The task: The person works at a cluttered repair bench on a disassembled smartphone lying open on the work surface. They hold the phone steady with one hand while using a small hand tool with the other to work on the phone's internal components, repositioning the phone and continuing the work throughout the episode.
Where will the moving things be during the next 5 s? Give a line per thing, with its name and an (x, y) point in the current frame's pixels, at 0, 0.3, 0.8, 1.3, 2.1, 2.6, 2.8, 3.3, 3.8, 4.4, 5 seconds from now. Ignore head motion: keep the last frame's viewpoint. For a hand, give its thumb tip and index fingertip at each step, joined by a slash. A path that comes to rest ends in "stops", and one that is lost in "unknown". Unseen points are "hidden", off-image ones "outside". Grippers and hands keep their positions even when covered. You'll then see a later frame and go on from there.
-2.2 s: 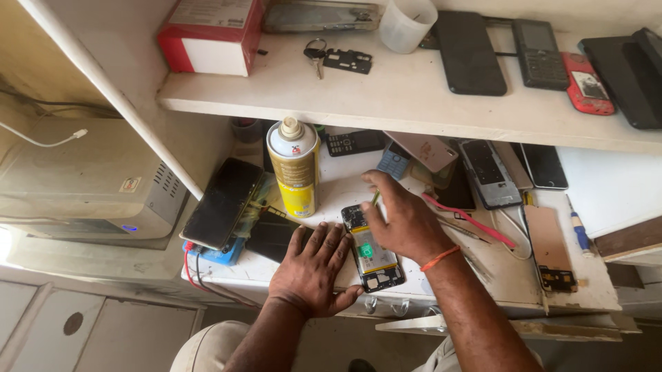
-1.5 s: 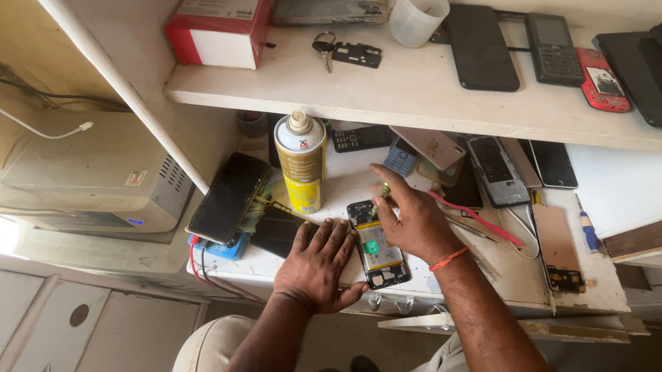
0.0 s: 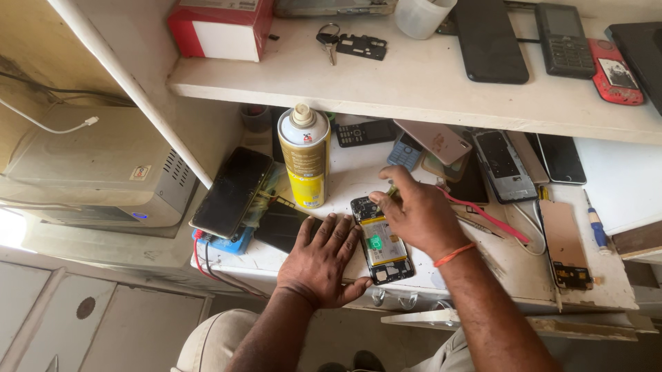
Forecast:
opened smartphone with exposed battery: (382, 240) (382, 240) (382, 240) (381, 250) stops
right hand: (375, 198)/(385, 178) (376, 203)/(389, 177) (375, 200)/(384, 172) (365, 206)/(369, 176) (381, 194)/(398, 154) (381, 194)/(397, 154) (380, 194)/(395, 155) (381, 194)/(395, 157) (380, 196)/(389, 161) (376, 202)/(384, 169) (381, 199)/(382, 167)

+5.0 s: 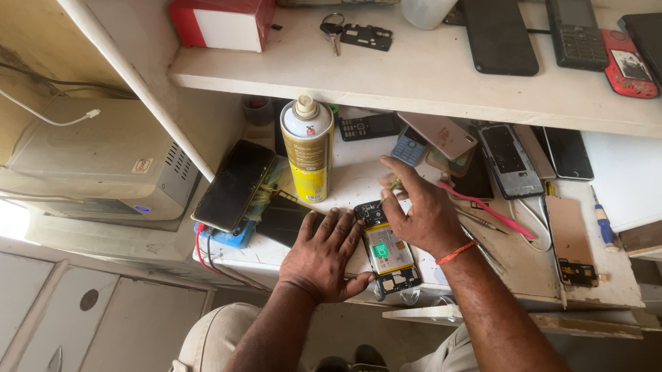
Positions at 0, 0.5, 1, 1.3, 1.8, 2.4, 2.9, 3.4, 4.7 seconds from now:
small yellow-green screwdriver: (393, 187) (396, 187) (389, 185) (392, 183) (390, 183) (394, 182) (395, 181) (392, 182) (412, 176)
right hand: (384, 193)/(385, 161) (382, 190)/(391, 168) (382, 188)/(381, 160) (382, 184)/(384, 156) (384, 187)/(380, 160) (383, 188)/(385, 159) (380, 192)/(390, 159) (380, 191)/(380, 156) (401, 184)/(410, 145)

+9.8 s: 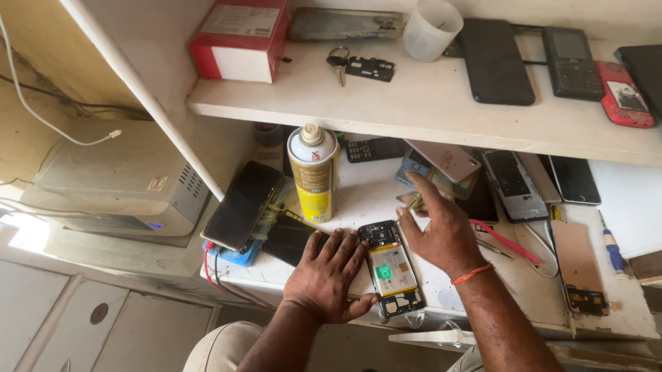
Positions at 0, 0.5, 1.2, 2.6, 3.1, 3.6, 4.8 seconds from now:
small yellow-green screwdriver: (412, 204) (407, 207) (410, 204) (476, 216) (459, 237) (451, 237) (406, 229)
right hand: (399, 212)/(406, 172) (397, 216)/(402, 178) (398, 211)/(405, 177) (471, 208)/(475, 180) (444, 242)/(444, 238) (440, 243)/(441, 241) (393, 232)/(395, 229)

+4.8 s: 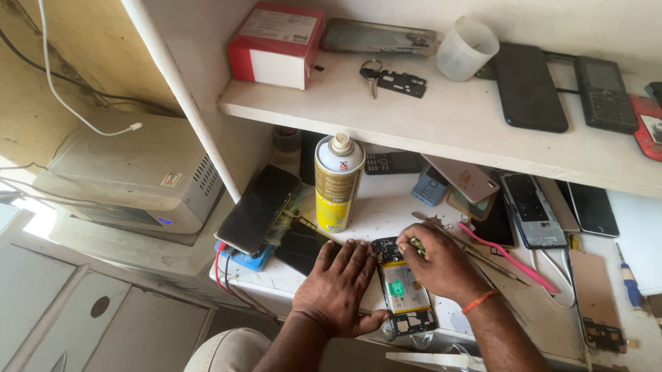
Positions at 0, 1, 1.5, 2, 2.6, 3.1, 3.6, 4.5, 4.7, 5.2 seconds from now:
small yellow-green screwdriver: (417, 246) (398, 246) (397, 245) (400, 247) hidden hidden hidden hidden hidden hidden
left hand: (385, 314)/(369, 250) (388, 314)/(370, 250) (387, 314)/(369, 251) (387, 313)/(369, 251) (379, 298)/(365, 252) (371, 297)/(364, 262) stops
right hand: (403, 247)/(406, 245) (387, 251)/(381, 247) (386, 253)/(382, 248) (385, 253)/(383, 248) (379, 250)/(374, 246) (373, 250)/(373, 245) (375, 252)/(381, 247) (391, 252)/(391, 248) stops

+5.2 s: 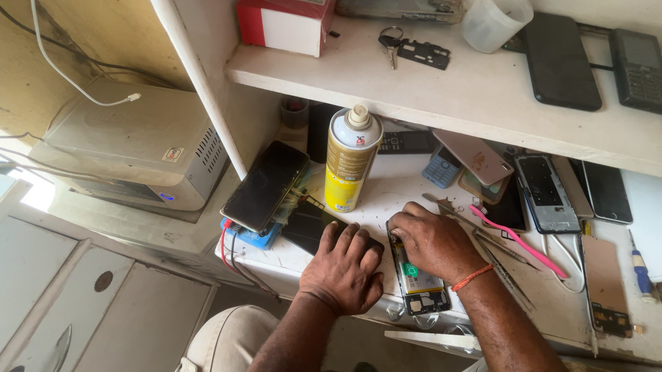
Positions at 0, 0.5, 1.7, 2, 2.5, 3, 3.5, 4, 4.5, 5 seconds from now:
right hand: (399, 233)/(396, 229) (403, 233)/(392, 229) (404, 237)/(393, 232) (402, 238)/(392, 233) (402, 239)/(394, 232) (387, 231)/(379, 224) (382, 230)/(384, 227) (399, 233)/(399, 228) (396, 234)/(395, 230) (396, 233)/(393, 229)

